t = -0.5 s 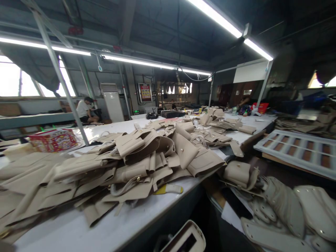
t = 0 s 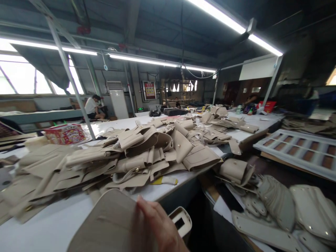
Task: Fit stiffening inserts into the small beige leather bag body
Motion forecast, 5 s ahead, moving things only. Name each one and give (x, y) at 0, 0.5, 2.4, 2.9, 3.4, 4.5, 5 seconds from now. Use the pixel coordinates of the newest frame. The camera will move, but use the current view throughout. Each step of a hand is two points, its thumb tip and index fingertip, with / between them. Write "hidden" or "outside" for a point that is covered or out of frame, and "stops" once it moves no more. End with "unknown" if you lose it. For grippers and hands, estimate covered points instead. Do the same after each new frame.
small beige leather bag body: (181, 224) (181, 224) hidden hidden outside outside outside
white rounded base insert panel: hidden hidden hidden (149, 250) (150, 241) stops
beige leather bag piece with studs: (116, 225) (128, 217) hidden hidden hidden hidden hidden
right hand: outside/(136, 198) (155, 222)/(151, 180) (160, 242)/(152, 241) outside/(154, 245) (149, 250)/(145, 243) outside outside

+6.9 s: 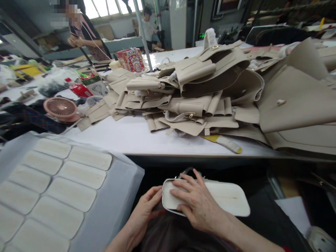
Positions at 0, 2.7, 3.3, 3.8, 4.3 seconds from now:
small beige leather bag body: (197, 209) (197, 183) (195, 184) (182, 184) (207, 207)
white rounded base insert panel: (206, 198) (199, 194) (199, 196) (210, 206) (208, 205)
left hand: (163, 189)/(167, 189) (251, 239)/(243, 208) (256, 243)/(256, 218) (238, 190)/(248, 192) (243, 192)/(245, 197)

